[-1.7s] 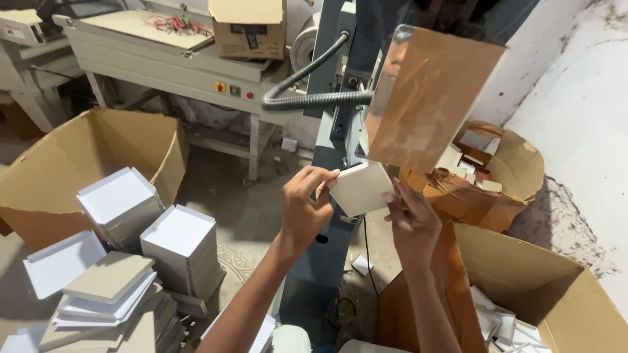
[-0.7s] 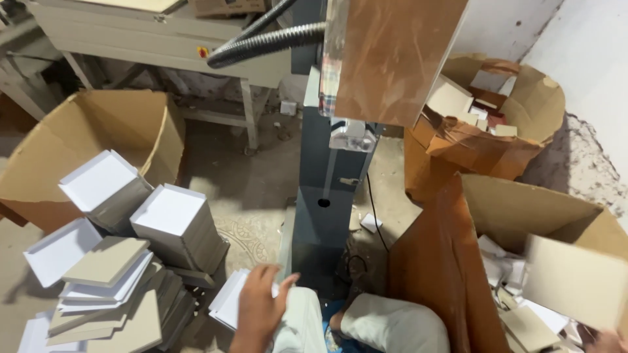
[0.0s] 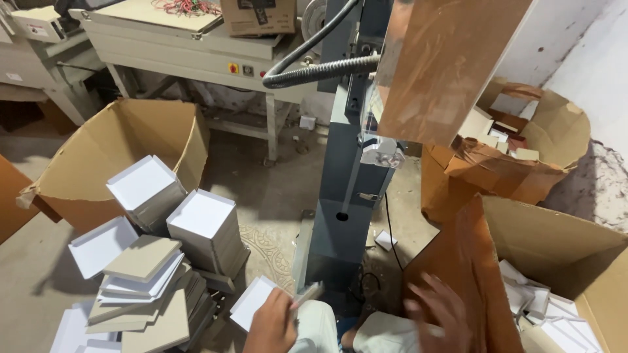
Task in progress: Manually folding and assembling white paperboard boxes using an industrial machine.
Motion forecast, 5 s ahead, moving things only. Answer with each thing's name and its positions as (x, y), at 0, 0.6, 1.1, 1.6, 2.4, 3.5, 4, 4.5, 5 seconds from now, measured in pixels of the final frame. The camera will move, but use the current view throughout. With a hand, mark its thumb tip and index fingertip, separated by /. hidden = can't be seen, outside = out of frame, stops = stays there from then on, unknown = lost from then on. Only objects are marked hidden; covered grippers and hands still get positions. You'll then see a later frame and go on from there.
shallow white and grey paperboard box: (305, 296) (388, 134) (390, 119) (379, 139) (373, 111) (375, 128) (493, 257) hidden hidden
shallow white and grey paperboard box: (255, 302) (255, 302) (255, 302) (255, 302) (255, 302) (255, 302) (255, 302) (261, 300) (381, 174)
left hand: (292, 310)/(291, 304) (355, 150)/(366, 136) (380, 159)/(392, 145) (346, 149)/(354, 137) (347, 149)/(356, 131) (342, 156)/(356, 133) (324, 270)/(320, 261) (275, 327)/(272, 318) (347, 171)/(350, 151)
right hand: (413, 304)/(416, 287) (410, 167)/(415, 150) (417, 175)/(418, 152) (406, 167)/(411, 150) (408, 162)/(418, 145) (406, 165)/(415, 150) (541, 287)/(548, 283) unknown

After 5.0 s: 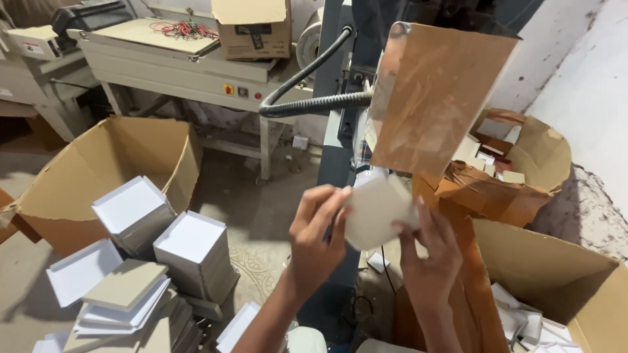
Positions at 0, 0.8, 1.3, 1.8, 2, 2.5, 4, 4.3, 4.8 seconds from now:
shallow white and grey paperboard box: (379, 211) (379, 190) (377, 189) (373, 191) (372, 189) (381, 209) (361, 240) (371, 244) (353, 242)
small strip of corner tape: hidden hidden hidden hidden hidden hidden hidden (426, 299) outside
left hand: (344, 208)/(346, 189) (342, 189)/(356, 173) (347, 186)/(357, 170) (342, 182)/(354, 167) (341, 184)/(353, 167) (363, 212)/(360, 183) (376, 291)/(379, 275) (384, 300)/(388, 281) (360, 278)/(372, 256)
right hand: (399, 227)/(413, 200) (411, 208)/(420, 185) (403, 201)/(408, 181) (403, 197)/(402, 182) (400, 194)/(401, 177) (408, 223)/(411, 202) (454, 333)/(457, 319) (427, 305)/(432, 275) outside/(433, 329)

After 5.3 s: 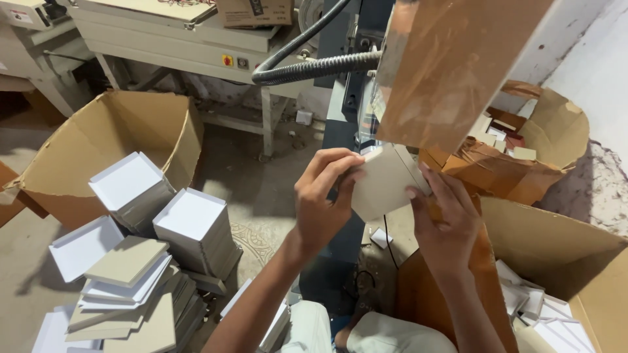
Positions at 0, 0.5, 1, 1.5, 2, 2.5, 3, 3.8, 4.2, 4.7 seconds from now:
shallow white and grey paperboard box: (388, 181) (378, 167) (380, 169) (379, 169) (377, 171) (379, 172) (384, 172) (388, 176) (381, 176) (390, 253)
left hand: (357, 169)/(358, 156) (354, 151)/(362, 138) (355, 157)/(363, 141) (350, 162)/(361, 142) (353, 166)/(358, 143) (354, 166)/(360, 144) (354, 171)/(363, 146) (354, 164)/(366, 146) (347, 167)/(359, 148) (356, 303)/(339, 192)
right hand: (409, 191)/(421, 166) (408, 173)/(411, 161) (410, 168)/(413, 161) (408, 168)/(414, 161) (405, 168)/(411, 161) (405, 169)/(408, 157) (410, 185)/(416, 167) (415, 185)/(427, 161) (411, 183)/(416, 164) (421, 285)/(424, 275)

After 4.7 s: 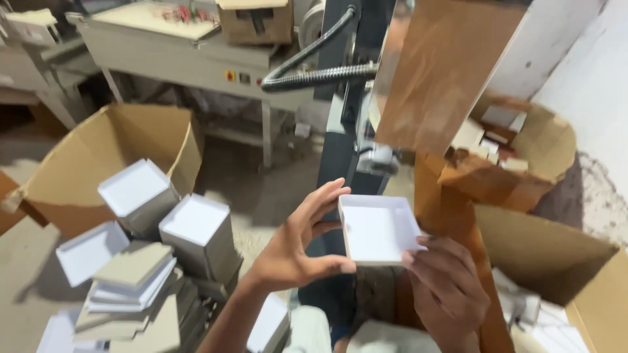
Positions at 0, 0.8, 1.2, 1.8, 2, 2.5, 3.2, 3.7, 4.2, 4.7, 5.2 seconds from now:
shallow white and grey paperboard box: (380, 230) (411, 340) (412, 337) outside outside (424, 323) (413, 322) (406, 307) (395, 302) (385, 256) (374, 169)
left hand: (351, 269)/(336, 180) outside/(338, 259) outside/(353, 261) outside/(435, 312) (405, 345)/(422, 332) outside/(427, 339) outside/(416, 338) (382, 338)/(412, 321) (377, 315)/(397, 293) (362, 253)/(363, 243) (353, 156)/(354, 148)
right hand: (408, 260)/(410, 249) outside/(465, 295) outside/(465, 306) (412, 321)/(409, 281) (437, 326)/(420, 289) outside outside/(428, 343) outside/(429, 338) (436, 346)/(452, 321) (407, 268)/(411, 244) (397, 172)/(403, 160)

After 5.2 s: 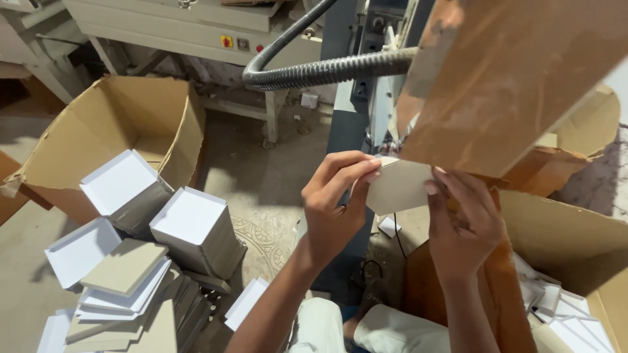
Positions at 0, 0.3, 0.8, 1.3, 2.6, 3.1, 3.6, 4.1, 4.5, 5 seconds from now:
shallow white and grey paperboard box: (399, 185) (397, 181) (397, 184) (398, 186) (396, 186) (398, 188) (408, 221) outside outside hidden
left hand: (373, 169)/(374, 161) (371, 164)/(377, 151) (371, 167)/(381, 155) (368, 171)/(379, 154) (364, 177)/(377, 155) (363, 175)/(376, 157) (388, 270)/(360, 177) outside outside outside/(315, 328)
right hand: (429, 186)/(439, 172) (432, 182)/(441, 174) (432, 187)/(443, 177) (432, 187)/(438, 175) (429, 182)/(428, 169) (428, 182)/(429, 167) (437, 246)/(447, 229) outside outside unknown

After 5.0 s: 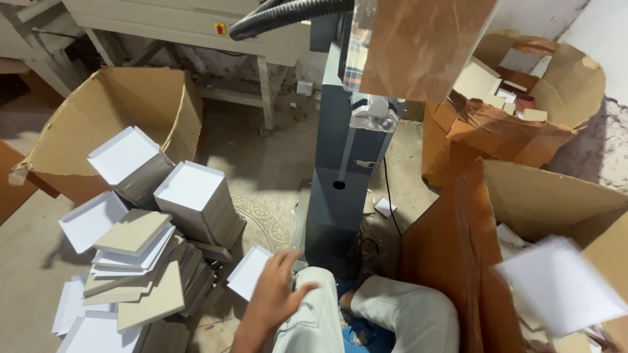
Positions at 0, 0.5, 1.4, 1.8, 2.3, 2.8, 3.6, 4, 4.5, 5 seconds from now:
shallow white and grey paperboard box: (251, 273) (249, 272) (352, 112) (354, 103) (347, 104) (345, 93) (331, 128) (353, 92) (352, 91) (355, 97)
left hand: (316, 293)/(300, 254) (269, 284)/(267, 284) (329, 121)/(342, 97) (347, 122)/(357, 112) (325, 137)/(336, 122) (323, 131)/(327, 118) (310, 154)/(314, 142) (327, 115)/(335, 96) (325, 115)/(336, 94) (330, 118)/(340, 99)

